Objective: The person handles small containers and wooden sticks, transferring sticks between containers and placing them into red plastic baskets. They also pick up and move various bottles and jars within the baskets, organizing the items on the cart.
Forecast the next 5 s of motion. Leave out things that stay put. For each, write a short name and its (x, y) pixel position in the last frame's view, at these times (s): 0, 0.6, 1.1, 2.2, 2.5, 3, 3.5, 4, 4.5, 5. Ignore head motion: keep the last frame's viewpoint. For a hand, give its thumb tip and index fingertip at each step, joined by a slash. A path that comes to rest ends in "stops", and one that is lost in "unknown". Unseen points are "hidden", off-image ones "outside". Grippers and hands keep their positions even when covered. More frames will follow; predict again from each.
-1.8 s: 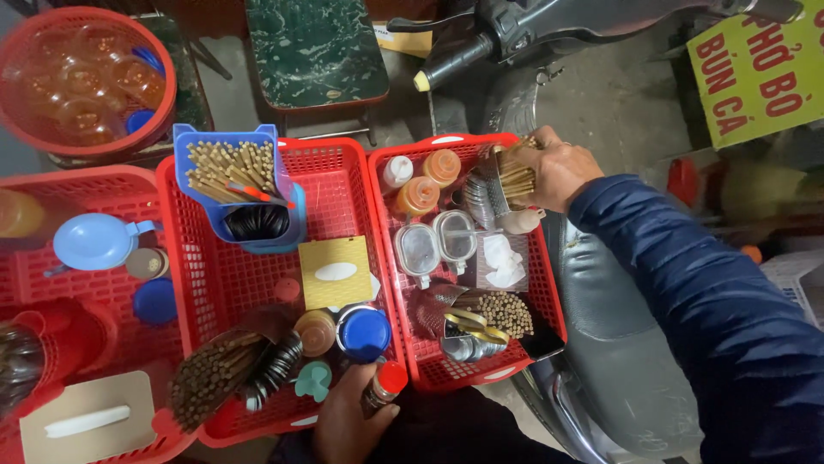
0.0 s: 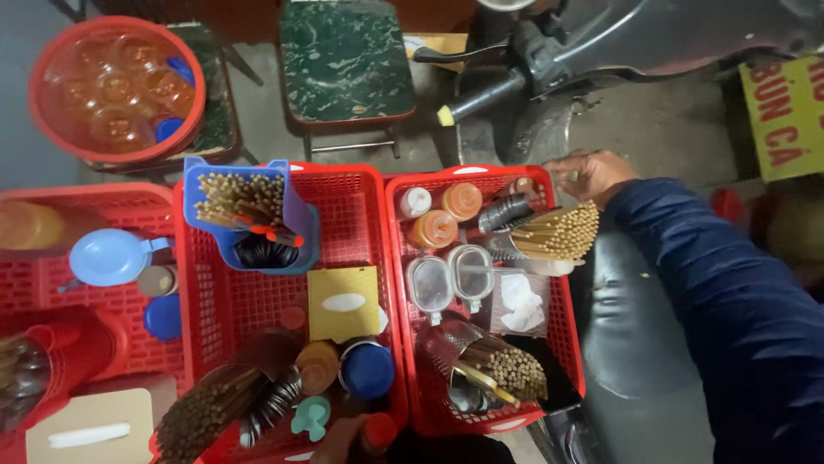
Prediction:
small spice jar with red cap: (375, 436) (375, 454) (378, 449) outside outside outside outside outside outside outside
pepper shaker with brown lid: hidden (522, 181) (538, 192) outside (420, 451) (383, 423) (387, 443) (393, 447) outside outside
left hand: outside/(384, 443) outside/(374, 423) outside/(380, 423) outside/(364, 443) outside outside outside/(328, 449) outside/(328, 432) outside/(335, 432) outside
right hand: (552, 182)/(540, 160) (534, 212)/(513, 186) (551, 206)/(547, 178) outside outside/(447, 446) (391, 437)/(410, 410) (394, 459)/(415, 430) (399, 461)/(422, 431) outside/(428, 449) outside

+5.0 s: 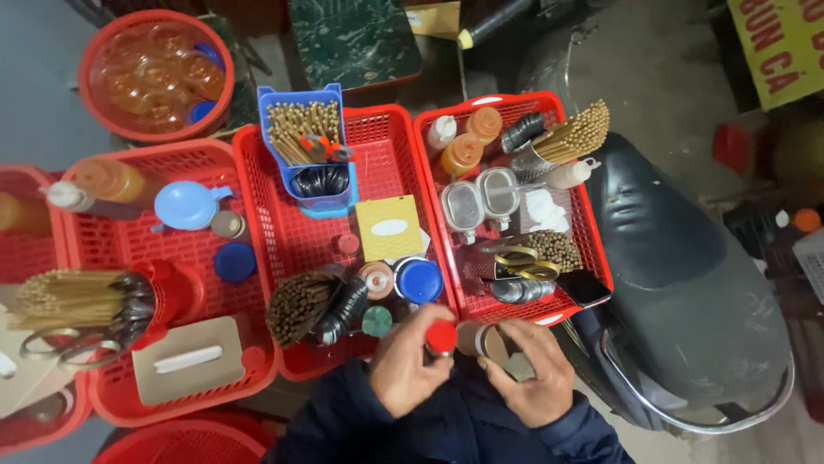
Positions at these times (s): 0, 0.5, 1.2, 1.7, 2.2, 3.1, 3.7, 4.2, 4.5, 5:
small spice jar with red cap: (439, 342) (458, 345) (441, 330) (442, 328) (445, 334) (429, 358) (414, 365) (415, 366) (398, 378) (356, 415)
pepper shaker with brown lid: (482, 340) (486, 340) (461, 323) (462, 321) (465, 327) (447, 347) (433, 353) (435, 354) (421, 363) (310, 402)
metal holder with light wooden chopsticks: (558, 144) (558, 144) (546, 148) (539, 138) (537, 135) (548, 141) stops
orange sauce squeeze bottle: (458, 157) (458, 157) (458, 157) (458, 157) (458, 157) (458, 155) (472, 145) (523, 149) (503, 204) (493, 302)
left hand: (445, 358)/(453, 321) (475, 362)/(486, 310) (468, 344)/(457, 305) (468, 338)/(457, 305) (474, 334)/(461, 312) (459, 359)/(440, 330) (440, 366)/(425, 336) (442, 376)/(424, 332) (429, 374)/(406, 340) (338, 410)/(294, 378)
right hand: (482, 356)/(502, 325) (474, 349)/(491, 319) (560, 178)/(557, 107) (565, 136)/(580, 107) (556, 130)/(571, 94) (466, 171)/(475, 135) (487, 151)/(491, 122) (567, 164)/(542, 160) (540, 211)/(550, 179) (515, 317)/(542, 272)

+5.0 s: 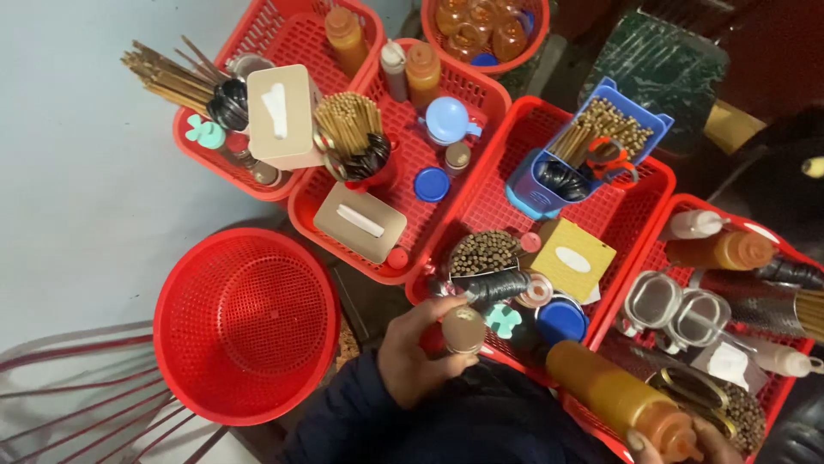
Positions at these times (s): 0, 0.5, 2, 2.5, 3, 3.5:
small spice jar with red cap: (462, 370) (411, 364) (366, 362) (485, 358) (499, 367) (483, 347)
pepper shaker with brown lid: (462, 331) (439, 354) (391, 349) (522, 360) (605, 358) (617, 305)
orange sauce squeeze bottle: (621, 398) (617, 250) (416, 208) stops
left hand: (475, 356)/(468, 305) (447, 383)/(442, 333) (401, 367)/(394, 326) (508, 376)/(523, 332) (515, 397)/(525, 358) (497, 380)/(501, 340)
right hand: (635, 429)/(704, 421) (630, 284)/(689, 247) (470, 207)/(470, 173) (503, 383)/(534, 330) (593, 370)/(639, 343) (631, 330)/(665, 302)

